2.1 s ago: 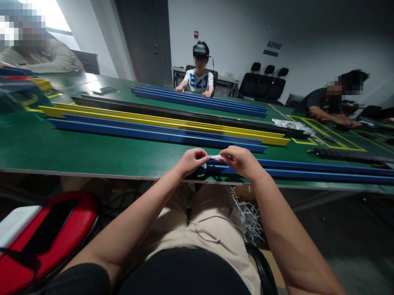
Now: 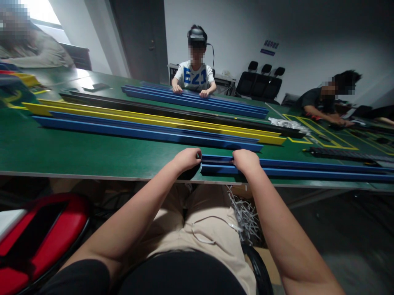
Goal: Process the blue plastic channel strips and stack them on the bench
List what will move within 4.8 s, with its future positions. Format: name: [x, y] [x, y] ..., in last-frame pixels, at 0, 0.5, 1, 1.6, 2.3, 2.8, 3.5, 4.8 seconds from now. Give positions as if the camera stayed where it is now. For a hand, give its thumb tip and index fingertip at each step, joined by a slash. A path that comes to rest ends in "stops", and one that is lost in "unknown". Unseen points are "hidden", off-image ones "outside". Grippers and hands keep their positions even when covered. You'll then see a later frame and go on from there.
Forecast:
blue plastic channel strip: [299, 170] [299, 170] [299, 170] [299, 170] [299, 170] [305, 172] [286, 176] [287, 176]
thin black adhesive strip with white backing: [217, 162] [219, 162] [222, 162] [229, 162] [236, 163] [238, 164] [214, 163] [222, 165]
left hand: [200, 160]/[200, 158] [205, 160]/[206, 158] [211, 162]/[213, 158] [226, 163]/[223, 160] [226, 163]/[223, 159] [230, 163]/[229, 160] [197, 164]/[196, 162] [202, 164]/[199, 161]
right hand: [233, 161]/[236, 160] [233, 161]/[236, 160] [233, 161]/[236, 160] [232, 161]/[235, 160] [245, 163]/[249, 162] [246, 163]/[248, 162] [219, 163]/[225, 162] [241, 165]/[245, 164]

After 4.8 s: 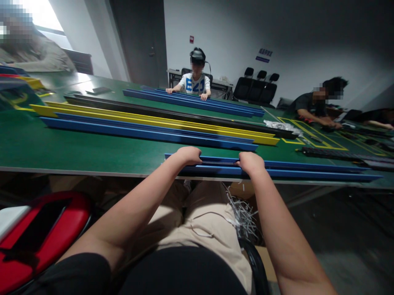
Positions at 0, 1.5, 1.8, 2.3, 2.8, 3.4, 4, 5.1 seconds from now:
blue plastic channel strip: [277, 170] [272, 169] [262, 170] [253, 170] [246, 169] [245, 170] [243, 170] [239, 169]
thin black adhesive strip with white backing: [219, 163] [232, 163] [222, 164] [209, 163] [221, 164] [221, 165] [224, 165] [237, 165]
left hand: [200, 162]/[198, 160] [228, 163]/[222, 161] [218, 164]/[212, 161] [201, 163]/[197, 160] [201, 163]/[197, 160] [201, 163]/[197, 160] [207, 164]/[206, 160] [234, 165]/[232, 163]
right hand: [237, 163]/[241, 162] [237, 163]/[241, 161] [229, 163]/[232, 161] [215, 163]/[217, 159] [239, 165]/[242, 162] stops

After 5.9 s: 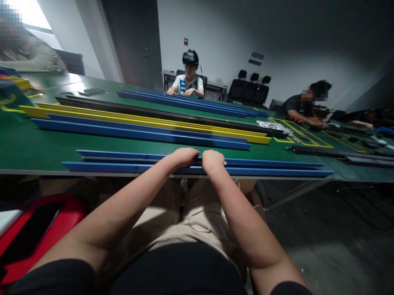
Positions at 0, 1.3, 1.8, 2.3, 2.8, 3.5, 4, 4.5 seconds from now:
blue plastic channel strip: [198, 166] [200, 167] [201, 166] [199, 167] [196, 166] [160, 165] [157, 166] [156, 166]
thin black adhesive strip with white backing: [199, 161] [216, 163] [217, 163] [223, 164] [228, 163] [201, 162] [215, 164] [215, 163]
left hand: [198, 162]/[196, 161] [197, 163]/[195, 159] [200, 163]/[198, 160] [214, 165]/[212, 161] [222, 163]/[221, 162] [195, 163]/[193, 162] stops
right hand: [208, 157]/[206, 159] [230, 164]/[235, 161] [231, 163]/[235, 161] [231, 163]/[234, 161] [231, 163]/[235, 161] [204, 163]/[208, 160] [232, 165]/[233, 162] [232, 165]/[234, 162]

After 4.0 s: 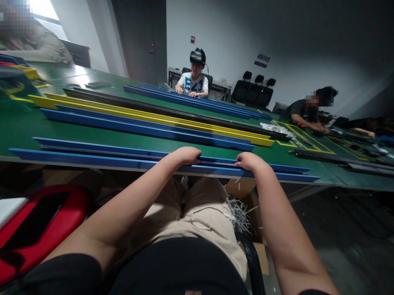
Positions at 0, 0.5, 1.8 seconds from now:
thin black adhesive strip with white backing: [219, 163] [218, 163] [228, 165]
left hand: [199, 162]/[197, 159] [200, 162]/[197, 159] [222, 166]/[217, 162]

